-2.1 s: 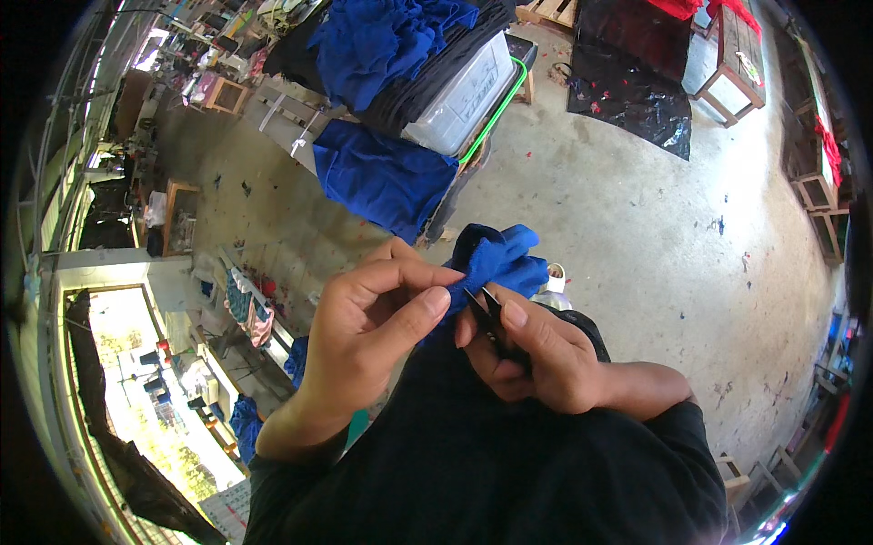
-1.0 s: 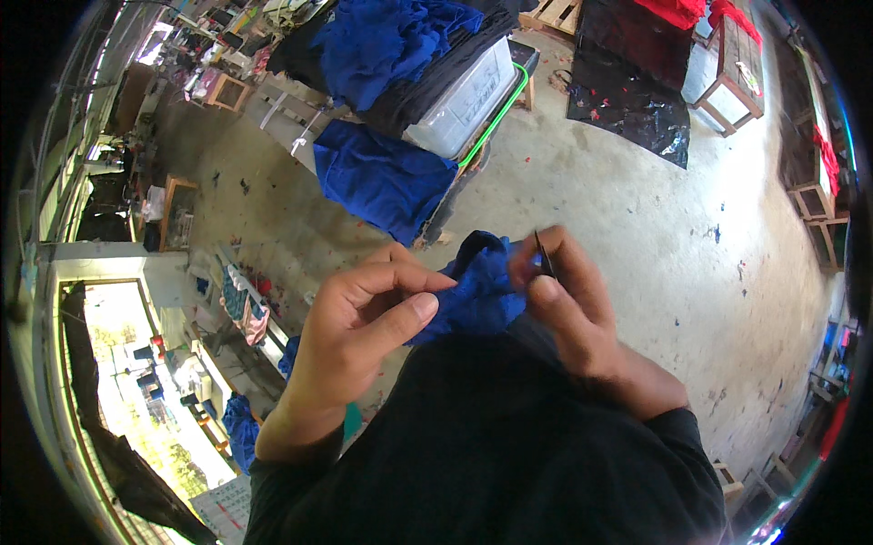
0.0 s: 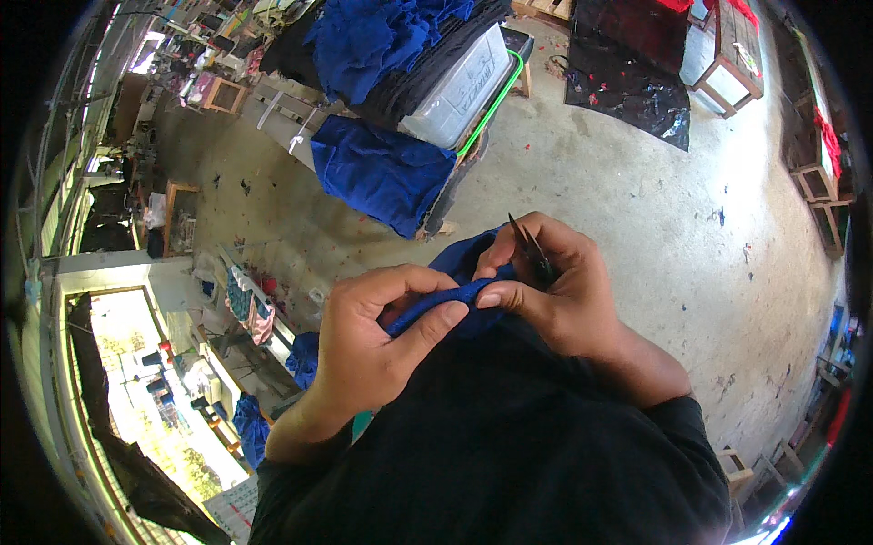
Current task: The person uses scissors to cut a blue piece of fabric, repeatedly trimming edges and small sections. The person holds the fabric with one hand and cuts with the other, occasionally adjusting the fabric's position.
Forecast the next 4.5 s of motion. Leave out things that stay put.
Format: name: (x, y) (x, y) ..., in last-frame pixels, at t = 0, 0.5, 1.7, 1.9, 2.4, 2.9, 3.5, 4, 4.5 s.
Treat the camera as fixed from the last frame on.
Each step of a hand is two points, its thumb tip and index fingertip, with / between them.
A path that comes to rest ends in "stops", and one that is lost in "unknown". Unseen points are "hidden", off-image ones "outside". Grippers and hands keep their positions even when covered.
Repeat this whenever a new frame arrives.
black thread snips: (535, 256) (539, 312) (555, 276) (555, 281) (546, 280) (558, 251) (543, 266) (533, 265) (519, 244)
blue fabric garment: (467, 283) (485, 273) (485, 260) (475, 261) (468, 270) (476, 283) (464, 278) (457, 274) (457, 275)
left hand: (458, 307)/(446, 291) (467, 318)/(444, 302) (461, 292)/(451, 274) (457, 291)/(449, 273) (456, 308)/(454, 287) (463, 303)/(451, 288) (461, 298)/(452, 286) (456, 297)/(446, 285) (455, 292)/(440, 285)
right hand: (478, 301)/(492, 262) (523, 330)/(504, 319) (520, 296)/(517, 279) (490, 305)/(498, 269) (477, 304)/(490, 281) (513, 255)/(521, 247) (472, 294)/(495, 274) (466, 297)/(481, 264) (488, 251)/(491, 242)

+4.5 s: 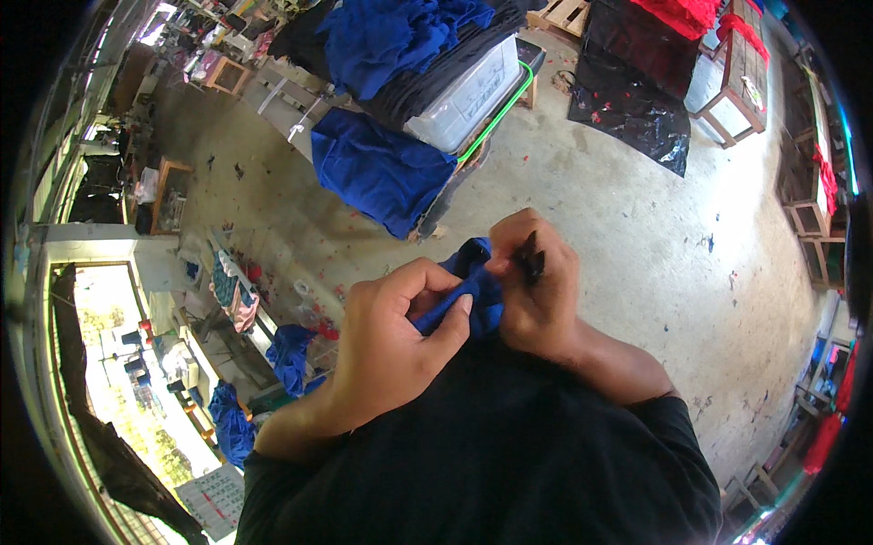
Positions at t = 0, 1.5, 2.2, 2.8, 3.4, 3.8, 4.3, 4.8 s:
black thread snips: (529, 260) (478, 332) (483, 363) (454, 342) (452, 331) (506, 328) (539, 360) (557, 349)
blue fabric garment: (468, 286) (438, 327) (441, 331) (419, 331) (387, 329) (404, 304) (399, 302) (447, 284)
left hand: (464, 303)/(450, 295) (414, 302)/(416, 299) (378, 276)/(393, 284) (446, 226)/(452, 234) (389, 197)/(391, 190) (421, 345)/(411, 327) (416, 346)/(417, 338) (457, 339)/(457, 325)
right hand: (497, 264)/(503, 256) (479, 319)/(472, 354) (480, 367)/(479, 374) (441, 351)/(434, 359) (443, 338)/(454, 348) (461, 335)/(473, 322) (474, 317)/(471, 319) (504, 316)/(495, 309)

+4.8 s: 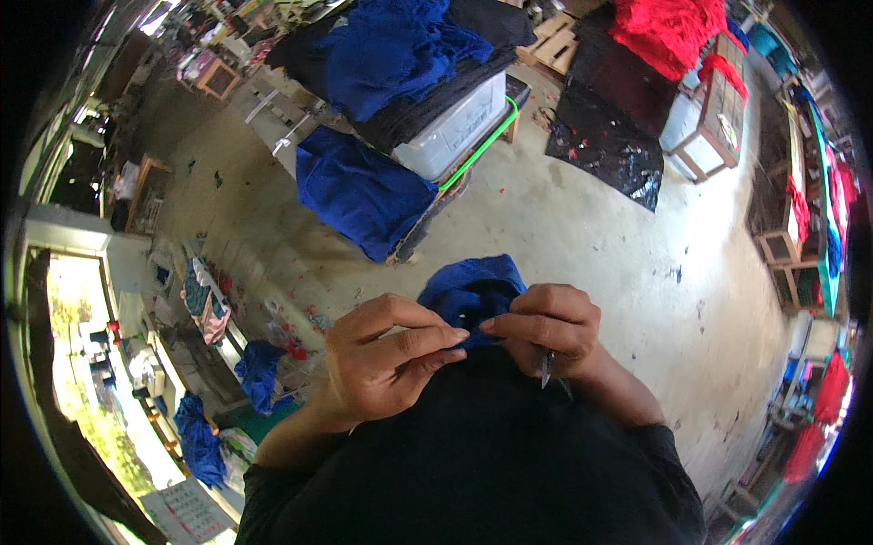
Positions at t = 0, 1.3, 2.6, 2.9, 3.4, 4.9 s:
black thread snips: (547, 361) (242, 7) (587, 262) (601, 259) (598, 175) hidden
blue fabric garment: (471, 296) (291, 122) (359, 181) stops
blue fabric garment: hidden hidden (405, 38) (380, 55) (410, 10) (432, 137)
left hand: (457, 351)/(461, 337) (169, 122)/(168, 118) (386, 57)/(371, 56) (368, 58)/(351, 56) (405, 22)/(403, 27) (412, 153)/(434, 129)
right hand: (498, 333)/(493, 324) (218, 29)/(249, 25) (576, 260)/(571, 259) (593, 249)/(587, 256) (585, 167)/(574, 169) (428, 201)/(436, 143)

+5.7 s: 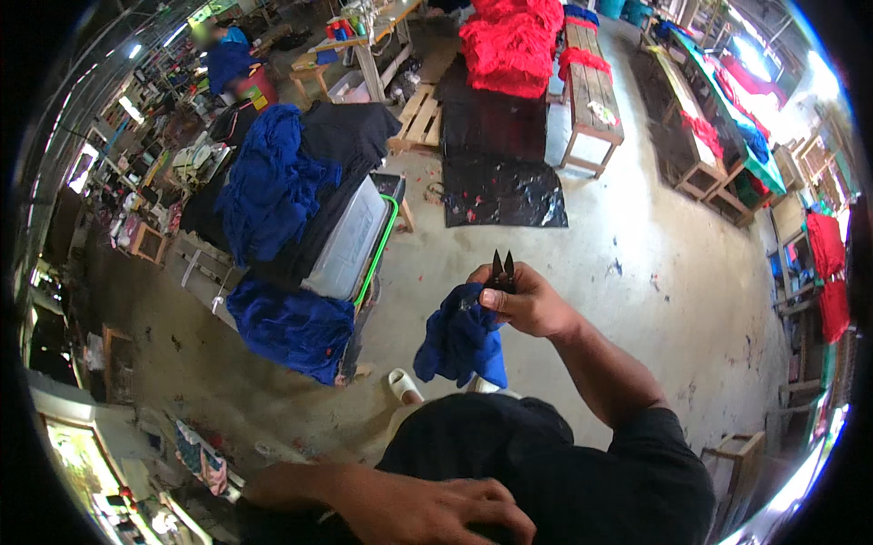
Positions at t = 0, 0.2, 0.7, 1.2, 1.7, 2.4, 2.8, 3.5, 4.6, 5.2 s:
black thread snips: (503, 278) (528, 265) (580, 312) (612, 302) (658, 305) (629, 318) (604, 368) (619, 367) (351, 263) (356, 258)
blue fabric garment: (461, 338) (502, 317) (550, 320) (577, 339) (613, 329) (571, 345) (555, 346) (555, 361) (241, 351) (247, 295)
left hand: outside/(500, 538) (492, 525)/(514, 502) (601, 511)/(639, 478) (522, 481)/(540, 447) (581, 309)/(589, 293) (555, 368)/(550, 353) (547, 356)/(546, 345) (551, 383)/(542, 371) (203, 417)/(212, 397) (229, 326)/(244, 312)
right hand: (480, 298)/(468, 297) (507, 282)/(493, 280) (563, 313)/(551, 312) (593, 298)/(580, 300) (638, 320)/(629, 305) (606, 326)/(592, 327) (572, 355)/(572, 343) (593, 381)/(600, 372) (336, 272)/(346, 264) (343, 261)/(341, 264)

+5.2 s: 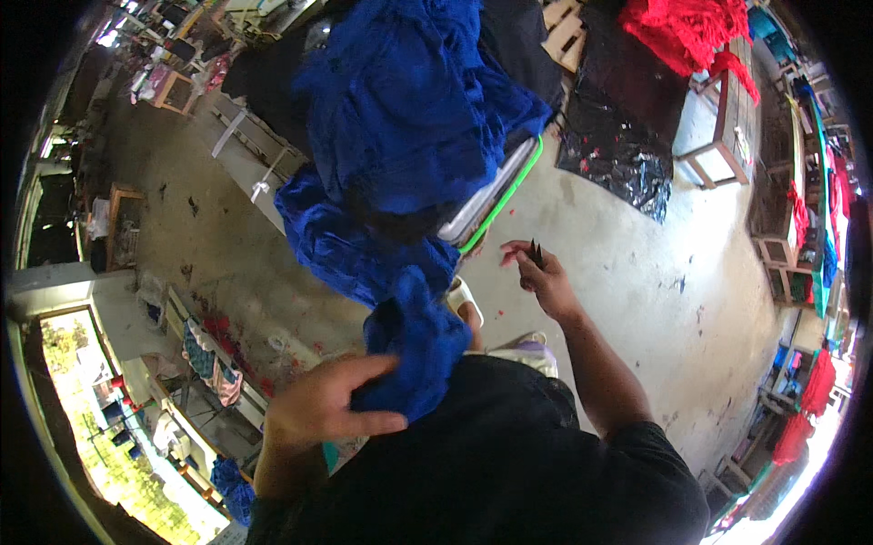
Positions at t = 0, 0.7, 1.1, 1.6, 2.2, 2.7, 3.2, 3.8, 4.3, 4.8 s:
black thread snips: (536, 258) (701, 440) (715, 461) (719, 462) (712, 464) (712, 458) (710, 457) (693, 487) stops
blue fabric garment: (412, 347) (655, 465) (683, 492) (693, 486) (690, 485) (692, 467) (688, 467) (686, 468) (697, 473) (700, 476)
left hand: (401, 430)/(400, 371) (628, 515)/(640, 476) (663, 532)/(676, 504) (667, 531)/(680, 505) (667, 521)/(679, 509) (675, 495)/(676, 477) (678, 485)/(680, 468) (689, 472)/(686, 460) (695, 484)/(692, 470) (695, 489)/(694, 474)
right hand: (518, 257)/(506, 250) (686, 454)/(679, 444) (706, 471)/(697, 465) (709, 472)/(703, 466) (700, 471)/(702, 464) (704, 465)/(697, 460) (704, 461)/(697, 455) (704, 483)/(684, 481) stops

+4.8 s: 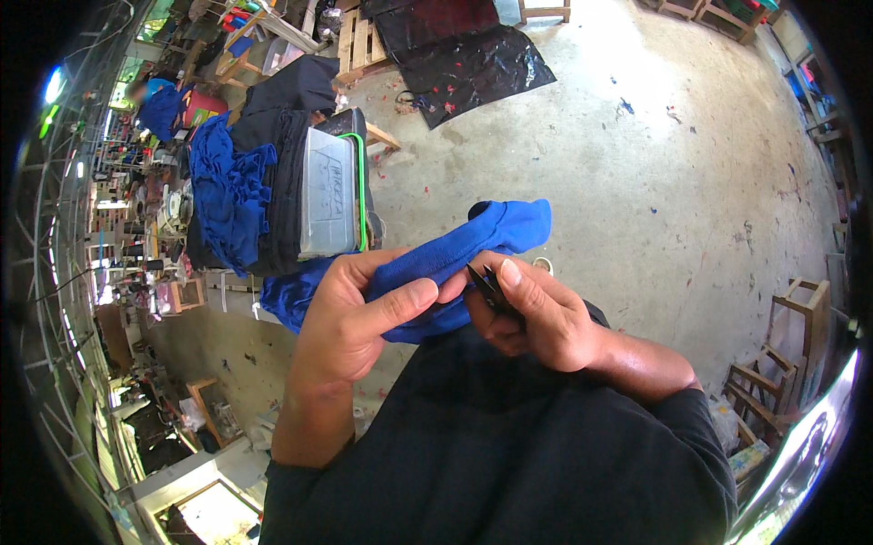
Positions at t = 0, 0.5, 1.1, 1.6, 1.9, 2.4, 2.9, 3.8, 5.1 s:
black thread snips: (495, 296) (487, 301) (496, 308) (497, 310) (522, 266) (611, 209) (620, 168) (545, 318) (518, 325)
blue fabric garment: (453, 262) (446, 276) (446, 278) (452, 281) (447, 297) (480, 280) (484, 273) (486, 246) (503, 244)
left hand: (433, 289)/(449, 267) (433, 303)/(447, 289) (436, 308)/(456, 299) (442, 322)/(452, 299) (447, 328)/(451, 298) (409, 330)/(397, 299) (414, 348)/(400, 324) (435, 304)/(424, 286) (465, 307)/(455, 300)
right hand: (511, 256)/(451, 300) (500, 268)/(464, 317) (499, 265)/(461, 318) (493, 268)/(480, 326) (494, 289)/(485, 268) (569, 248)/(571, 235) (589, 203)/(587, 193) (551, 316)/(503, 312) (521, 289)/(481, 343)

